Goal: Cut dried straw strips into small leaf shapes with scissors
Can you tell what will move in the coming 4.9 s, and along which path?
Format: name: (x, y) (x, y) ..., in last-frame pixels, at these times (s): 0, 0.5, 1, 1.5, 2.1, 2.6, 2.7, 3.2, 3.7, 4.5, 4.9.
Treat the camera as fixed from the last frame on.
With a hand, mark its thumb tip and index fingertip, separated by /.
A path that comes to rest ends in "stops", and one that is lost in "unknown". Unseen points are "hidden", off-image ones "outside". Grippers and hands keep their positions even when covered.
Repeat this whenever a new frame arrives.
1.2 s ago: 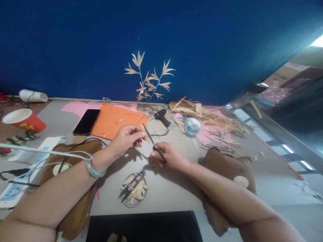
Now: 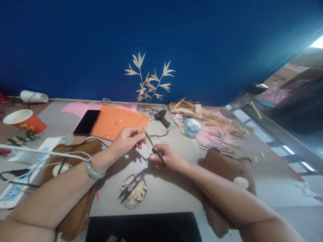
black-handled scissors: (153, 147) (155, 143) (153, 146) (152, 146) (169, 140) (167, 140) (170, 139) (158, 142) (153, 148) (155, 145) (153, 148)
small dried straw strip: (143, 136) (144, 132) (143, 131) (142, 130) (151, 150) (151, 145) (152, 146) (145, 134) (144, 132) (145, 133) (145, 141)
left hand: (146, 134)/(144, 140) (145, 131)/(142, 134) (144, 128)/(139, 131) (143, 129)/(139, 132) (151, 151)/(150, 153) (153, 144)/(149, 146) (155, 149)/(151, 143) (146, 132)/(142, 134) (144, 133)/(141, 134) (146, 131)/(143, 135) (147, 138)/(147, 143)
right hand: (148, 157)/(159, 157) (149, 153)/(157, 154) (148, 156)/(157, 157) (148, 157)/(158, 158) (153, 149)/(161, 144) (152, 150)/(159, 146) (154, 147)/(161, 144) (149, 154)/(158, 150) (147, 159)/(158, 157) stops

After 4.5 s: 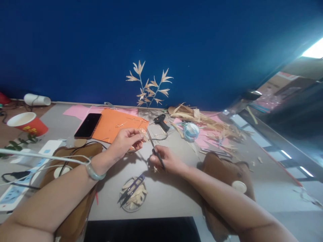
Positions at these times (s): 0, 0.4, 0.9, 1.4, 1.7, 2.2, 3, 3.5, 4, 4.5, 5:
black-handled scissors: (154, 148) (152, 151) (153, 151) (158, 149) (154, 152) (147, 172) (152, 176) (152, 162) (158, 150) (154, 164) (165, 139)
small dried straw strip: (145, 136) (145, 144) (145, 145) (142, 169) (140, 169) hidden hidden hidden hidden hidden hidden
left hand: (146, 134)/(143, 138) (146, 142)/(146, 147) (146, 142)/(145, 148) (138, 173)/(138, 176) (130, 180)/(128, 178) (129, 176)/(125, 180) (128, 177)/(131, 185) (133, 132)/(132, 132) (134, 141)/(136, 140) (134, 141)/(133, 142) (133, 141)/(133, 143)
right hand: (149, 158)/(157, 158) (149, 161)/(158, 160) (148, 162)/(159, 161) (147, 163)/(155, 156) (145, 168)/(153, 160) (142, 179)/(148, 171) (141, 183)/(147, 175) (144, 169)/(152, 165) (147, 160)/(154, 156) (144, 177)/(150, 169) (153, 151)/(160, 149)

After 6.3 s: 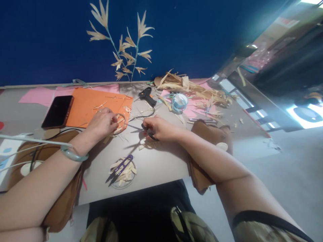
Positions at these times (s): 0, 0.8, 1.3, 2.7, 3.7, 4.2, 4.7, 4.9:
black-handled scissors: (144, 129) (154, 110) (152, 116) (139, 125) (138, 128) stops
small dried straw strip: hidden (119, 117) (136, 125) (128, 118) (126, 118) (126, 118) (127, 120) (127, 121)
left hand: (117, 123)/(115, 123) (118, 116)/(117, 117) (136, 127)/(133, 125) (129, 115)/(127, 118) (127, 115)/(125, 119) (126, 112)/(126, 117) (128, 116)/(127, 120) (128, 116)/(126, 120)
right hand: (149, 135)/(148, 131) (146, 119)/(151, 116) (137, 124)/(145, 121) (131, 137)/(142, 132) (132, 139)/(145, 136) stops

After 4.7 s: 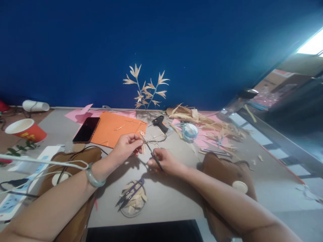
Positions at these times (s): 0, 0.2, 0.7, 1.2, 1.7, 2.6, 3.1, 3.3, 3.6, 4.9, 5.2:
black-handled scissors: (152, 153) (152, 153) (165, 142) (162, 148) (165, 146) (152, 153) (152, 152) (152, 153) (152, 151) (153, 153) (165, 142)
small dried straw strip: (143, 145) (143, 145) (147, 148) (150, 151) (150, 152) (141, 137) (141, 138) (141, 137) (140, 136) (142, 142) (148, 149)
left hand: (144, 141)/(142, 144) (144, 141)/(142, 144) (149, 152)/(147, 152) (151, 151)/(147, 150) (151, 151)/(148, 151) (142, 135)/(137, 136) (143, 136)/(138, 137) (142, 136)/(137, 136) (141, 135)/(137, 136) (145, 140)/(142, 145) (148, 144)/(147, 148)
right hand: (146, 163)/(157, 161) (146, 163)/(157, 161) (150, 154)/(158, 150) (150, 156)/(156, 152) (151, 152)/(157, 150) (146, 164)/(155, 161) (146, 164)/(157, 162) (146, 163)/(157, 161) (146, 159)/(158, 161) (147, 161)/(158, 160) (152, 151)/(158, 150)

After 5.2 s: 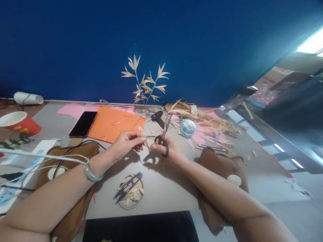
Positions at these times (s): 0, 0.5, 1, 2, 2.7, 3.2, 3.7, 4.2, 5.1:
black-handled scissors: (164, 136) (165, 138) (166, 141) (151, 148) (151, 147) (162, 138) (165, 141) (168, 141) (152, 148)
small dried straw strip: (147, 143) (151, 146) (149, 144) (143, 139) (143, 140) (142, 137) (148, 148) (149, 148) (142, 137)
left hand: (147, 138)/(145, 142) (151, 145)/(153, 146) (150, 143)/(147, 145) (143, 136)/(141, 139) (144, 136)/(141, 138) (144, 135)/(139, 136) (151, 145)/(146, 145) (151, 146)/(147, 147) (144, 136)/(142, 139)
right hand: (150, 145)/(157, 145) (154, 150)/(156, 147) (149, 149)/(156, 146) (146, 158)/(156, 156) (145, 158)/(157, 157) (149, 150)/(157, 146) (149, 149)/(156, 146) (151, 147)/(157, 145) (146, 160)/(157, 156)

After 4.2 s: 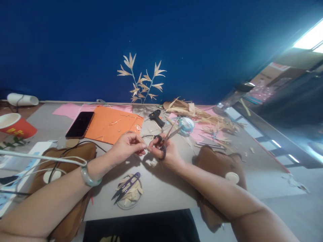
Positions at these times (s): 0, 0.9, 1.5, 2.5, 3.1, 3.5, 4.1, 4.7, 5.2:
black-handled scissors: (165, 140) (149, 147) (150, 148) (150, 148) (151, 148) (150, 146) (155, 140) (149, 149) (150, 149)
small dried straw strip: (147, 147) (139, 137) (139, 136) (139, 137) (139, 137) (139, 137) (139, 136) (141, 147) (138, 137)
left hand: (149, 145)/(144, 146) (141, 136)/(140, 138) (141, 137)/(138, 138) (141, 135)/(140, 140) (141, 136)/(139, 140) (141, 135)/(139, 141) (138, 133)/(141, 139) (144, 144)/(143, 148) (139, 136)/(139, 141)
right hand: (148, 147)/(154, 144) (143, 160)/(155, 155) (144, 160)/(156, 154) (144, 159)/(156, 155) (145, 158)/(156, 155) (144, 154)/(157, 154) (147, 147)/(156, 148) (143, 160)/(153, 155) (144, 161)/(156, 156)

